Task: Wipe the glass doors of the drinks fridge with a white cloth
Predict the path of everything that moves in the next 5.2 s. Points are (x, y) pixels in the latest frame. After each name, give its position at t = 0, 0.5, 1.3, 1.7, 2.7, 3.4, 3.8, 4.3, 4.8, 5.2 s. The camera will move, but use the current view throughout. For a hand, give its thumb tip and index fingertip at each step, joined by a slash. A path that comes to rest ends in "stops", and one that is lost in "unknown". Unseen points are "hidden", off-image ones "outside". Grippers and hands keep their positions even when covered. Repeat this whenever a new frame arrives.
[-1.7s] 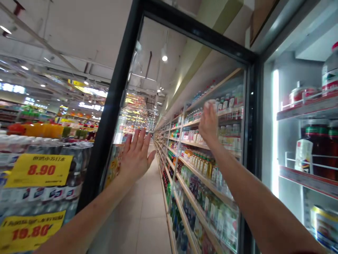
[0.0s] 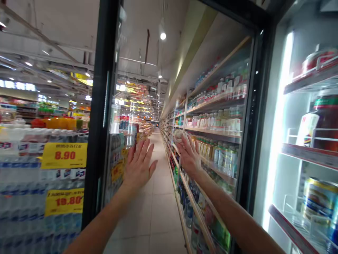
white cloth: (179, 136) (188, 115) (180, 111) (190, 120) (167, 112) (153, 109) (152, 104) (169, 123) (147, 92) (164, 95)
black-framed glass fridge door: (177, 138) (179, 136) (182, 135) (187, 130) stops
left hand: (155, 161)/(153, 144) (152, 158)/(151, 143) (176, 119)/(178, 107) (176, 120)/(185, 106) (164, 123)/(170, 112) (162, 125)/(161, 113) (152, 116)/(158, 107) (159, 126)/(166, 116) (159, 105)/(161, 94) (174, 113)/(178, 101)
right hand: (193, 144)/(190, 132) (192, 126)/(188, 114) (193, 137)/(197, 125) (193, 138)/(196, 125) (197, 131)/(200, 118) (197, 131)/(198, 119) (197, 131)/(199, 119) stops

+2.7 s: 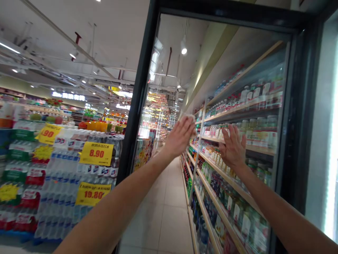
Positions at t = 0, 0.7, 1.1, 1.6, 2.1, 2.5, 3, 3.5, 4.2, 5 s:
white cloth: (188, 121) (174, 118) (173, 114) (189, 132) (170, 102) (186, 105) (200, 128) (198, 123) (276, 131) (272, 145)
black-framed glass fridge door: (206, 141) (206, 141) (207, 140) (206, 144) (208, 142) (208, 142) (205, 144) (200, 138) (200, 141) (197, 140)
left hand: (185, 133)/(190, 121) (181, 134)/(182, 123) (173, 125)/(179, 116) (178, 135)/(187, 126) (180, 115)/(183, 104) (195, 123)/(199, 111) (195, 129)/(199, 115) (178, 131)/(174, 114) (180, 132)/(176, 114) (177, 160)/(177, 143)
right hand: (219, 143)/(222, 129) (218, 142)/(220, 129) (219, 142)/(221, 129) (220, 142)/(220, 129) (221, 142)/(221, 130) (222, 142)/(223, 130) (222, 140)/(225, 125) (201, 128)/(201, 115) (259, 132)/(269, 120) (247, 147)/(255, 136)

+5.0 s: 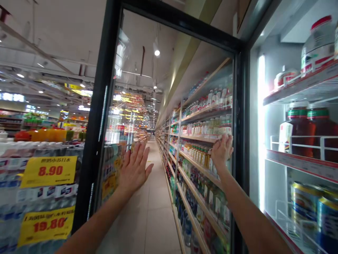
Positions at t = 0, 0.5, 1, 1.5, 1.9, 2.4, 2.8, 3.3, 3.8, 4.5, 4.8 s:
white cloth: (226, 139) (223, 145) (199, 148) (161, 144) (153, 139) (115, 152) (127, 141) (181, 104) (216, 115) (197, 119) (194, 128)
left hand: (151, 163)/(149, 147) (151, 164)/(150, 149) (152, 163)/(149, 148) (148, 164)/(146, 149) (122, 162)/(116, 146) (107, 162)/(98, 143) (115, 146)/(106, 128) (140, 132)/(132, 115) (147, 133)/(140, 116) (160, 134)/(155, 117) (161, 137)/(157, 121)
right hand: (210, 143)/(214, 132) (209, 151)/(213, 139) (195, 158)/(196, 146) (167, 153)/(162, 141) (154, 153)/(150, 141) (120, 160)/(110, 148) (134, 144)/(125, 133) (174, 118)/(175, 105) (203, 120)/(208, 109) (199, 127)/(198, 116) (200, 136)/(199, 125)

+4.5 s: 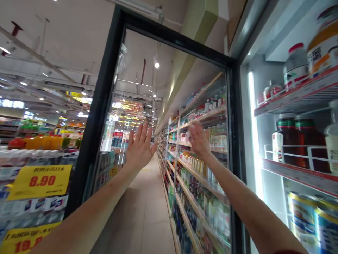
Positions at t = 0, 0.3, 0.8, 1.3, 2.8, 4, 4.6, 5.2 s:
white cloth: (193, 128) (191, 136) (192, 151) (208, 157) (185, 167) (191, 140) (215, 134) (182, 135)
left hand: (157, 143)/(153, 127) (158, 146)/(154, 131) (159, 158)/(157, 142) (154, 173)/(151, 156) unknown
right hand: (195, 136)/(194, 125) (197, 145)/(196, 133) (198, 161)/(196, 150) (202, 165)/(203, 154) (188, 178)/(186, 167) (192, 149)/(190, 138) (203, 142)/(206, 131) (188, 145)/(184, 135)

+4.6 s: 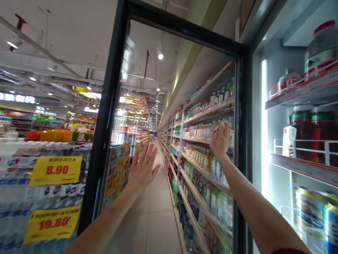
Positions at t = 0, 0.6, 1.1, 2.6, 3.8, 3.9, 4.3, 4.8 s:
white cloth: (222, 128) (187, 130) (196, 119) (194, 112) (230, 149) (219, 153) (207, 172) (214, 167)
black-framed glass fridge door: (172, 145) (171, 143) (176, 146) (177, 147) (174, 143) (174, 146) (171, 149) (173, 152)
left hand: (160, 165)/(157, 149) (159, 165)/(156, 149) (159, 166)/(156, 150) (134, 151)/(126, 134) (150, 157)/(146, 140) (150, 156)/(146, 140) (164, 177)/(161, 160) (164, 176)/(161, 159)
right hand: (209, 136)/(212, 125) (193, 139)/(190, 129) (187, 129)/(187, 119) (184, 126)/(184, 114) (217, 157)/(221, 147) (214, 162)/(216, 152) (212, 179)/(211, 167) (206, 180)/(207, 169)

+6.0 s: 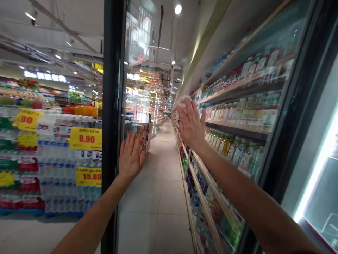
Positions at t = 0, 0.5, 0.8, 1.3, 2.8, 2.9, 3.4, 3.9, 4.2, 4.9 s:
white cloth: (184, 103) (137, 120) (150, 107) (162, 143) (200, 102) (242, 100) (277, 136) (262, 167) (245, 165) (209, 161)
black-framed glass fridge door: (195, 123) (191, 129) (191, 134) (186, 132) (188, 118) (190, 120) (184, 124) stops
left hand: (144, 151)/(139, 137) (125, 155)/(118, 139) (123, 161)/(115, 144) (140, 155)/(133, 138) (158, 102)/(148, 79) (158, 101)/(148, 78) (195, 136)/(191, 114) (174, 154)/(172, 135) (171, 156)/(168, 138) (169, 155)/(166, 138)
right hand: (176, 131)/(172, 117) (145, 134)/(135, 124) (149, 136)/(140, 124) (170, 156)/(159, 148) (210, 116)/(207, 100) (231, 117)/(235, 101) (256, 143)/(266, 130) (237, 173)/(249, 162) (227, 175)/(236, 164) (204, 170)/(206, 158)

